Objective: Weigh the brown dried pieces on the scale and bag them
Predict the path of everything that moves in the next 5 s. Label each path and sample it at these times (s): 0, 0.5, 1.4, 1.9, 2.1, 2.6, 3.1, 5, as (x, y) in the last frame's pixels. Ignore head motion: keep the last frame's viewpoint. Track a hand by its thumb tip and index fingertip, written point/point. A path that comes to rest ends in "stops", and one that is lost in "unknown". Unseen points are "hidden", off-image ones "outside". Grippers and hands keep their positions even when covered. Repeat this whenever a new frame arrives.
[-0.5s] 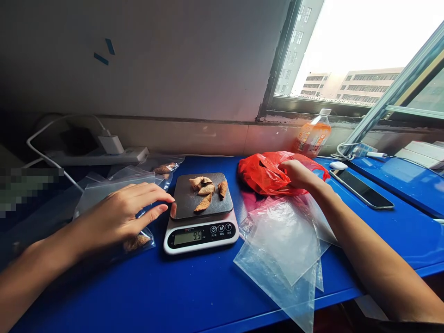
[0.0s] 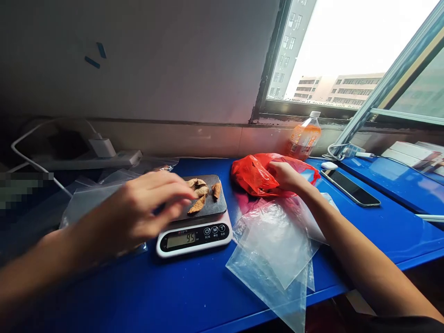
small dark dried piece: hidden hidden hidden hidden (272, 161) (231, 177) (177, 189) (179, 209)
left hand: (189, 203)/(199, 205) (255, 179)/(257, 181) (274, 176)/(274, 178) (272, 170)/(272, 172) (267, 163)/(269, 165) (228, 181)/(228, 187) (179, 196)/(181, 201) (178, 234)/(179, 238)
right hand: (273, 176)/(271, 177) (283, 181)/(279, 185) (284, 191)/(279, 195) (284, 190)/(281, 195) (284, 183)/(280, 186) (241, 189)/(241, 188) (176, 199)/(181, 189) unknown

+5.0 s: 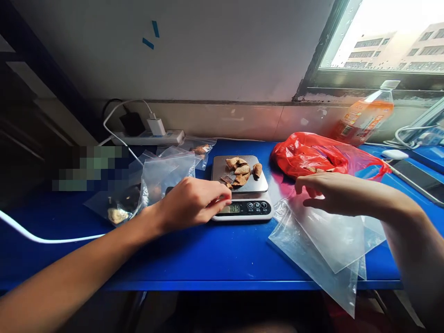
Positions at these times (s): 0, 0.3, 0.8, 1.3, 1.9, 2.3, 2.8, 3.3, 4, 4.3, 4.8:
clear zip bag: (332, 229) (328, 219) (266, 198) (255, 151) (297, 133) (294, 134) outside (347, 105) (232, 106) (224, 97) (181, 124)
left hand: (226, 200)/(226, 205) (224, 197)/(226, 200) (235, 193)/(232, 192) (209, 168)/(214, 173) (220, 209)/(231, 205) (223, 201)/(220, 203) (316, 162)/(315, 173) (293, 146)/(294, 147) (206, 143)/(200, 133) (201, 141)/(200, 142) (197, 144)/(195, 152)

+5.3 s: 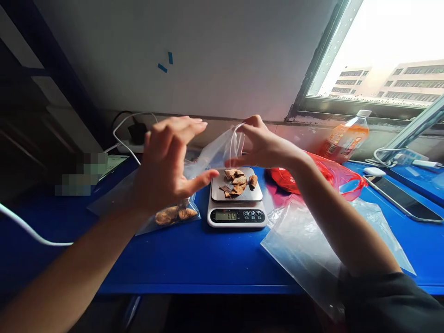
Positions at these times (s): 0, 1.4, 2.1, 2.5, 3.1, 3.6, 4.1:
clear zip bag: (219, 151) (197, 156) (199, 160) (201, 160) (207, 165) stops
handful of light brown dried pieces: (239, 182) (230, 179) (237, 173) (240, 149) (213, 142) hidden hidden
small dark dried piece: (225, 189) hidden hidden (234, 139) (205, 131) hidden hidden
left hand: (220, 176)/(207, 127) (213, 178)/(199, 129) (215, 179)/(203, 136) (217, 180)/(201, 136) (226, 181)/(200, 137) (221, 174)/(195, 135) (223, 178)/(200, 138)
right hand: (227, 166)/(229, 135) (219, 185)/(220, 179) (225, 169)/(225, 172) (236, 136)/(236, 145) (210, 129)/(212, 139) (212, 135)/(214, 138) (243, 182)/(240, 185)

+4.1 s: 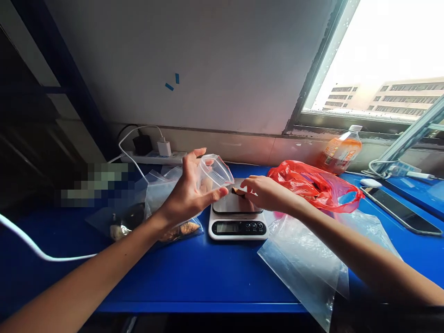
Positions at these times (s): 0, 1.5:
clear zip bag: (210, 176) (234, 223)
left hand: (228, 191)/(206, 152) (222, 180)/(216, 184)
right hand: (245, 193)/(243, 196) (260, 188)/(259, 187)

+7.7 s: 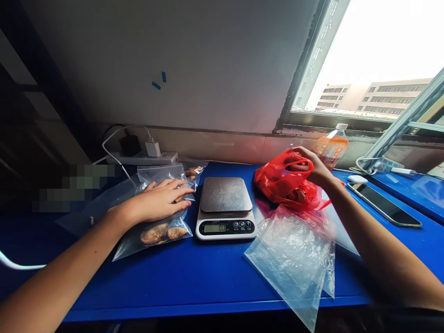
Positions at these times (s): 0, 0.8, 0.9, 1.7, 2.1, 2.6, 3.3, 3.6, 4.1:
pair of dark brown dried pieces: hidden hidden hidden hidden hidden hidden (307, 175) (320, 155) (238, 186)
right hand: (289, 160)/(288, 154) (297, 177)/(292, 164) (297, 176)/(296, 161) (297, 174)/(298, 153) (293, 185)/(286, 177) (291, 194)/(282, 187) (298, 179)/(295, 171) (313, 158)/(322, 149) (232, 187)/(230, 182)

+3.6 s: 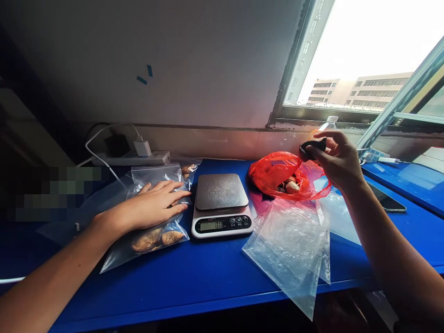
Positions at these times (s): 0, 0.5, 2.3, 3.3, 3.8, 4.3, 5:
pair of dark brown dried pieces: (312, 148) (233, 182) (226, 184) stops
brown dried wedge: hidden hidden (318, 154) (226, 193) stops
right hand: (306, 151)/(314, 142) (226, 184)/(224, 179) (315, 157)/(311, 151) (236, 197)/(226, 197) (298, 158)/(295, 163) (281, 177)/(274, 175) (289, 176)/(289, 174)

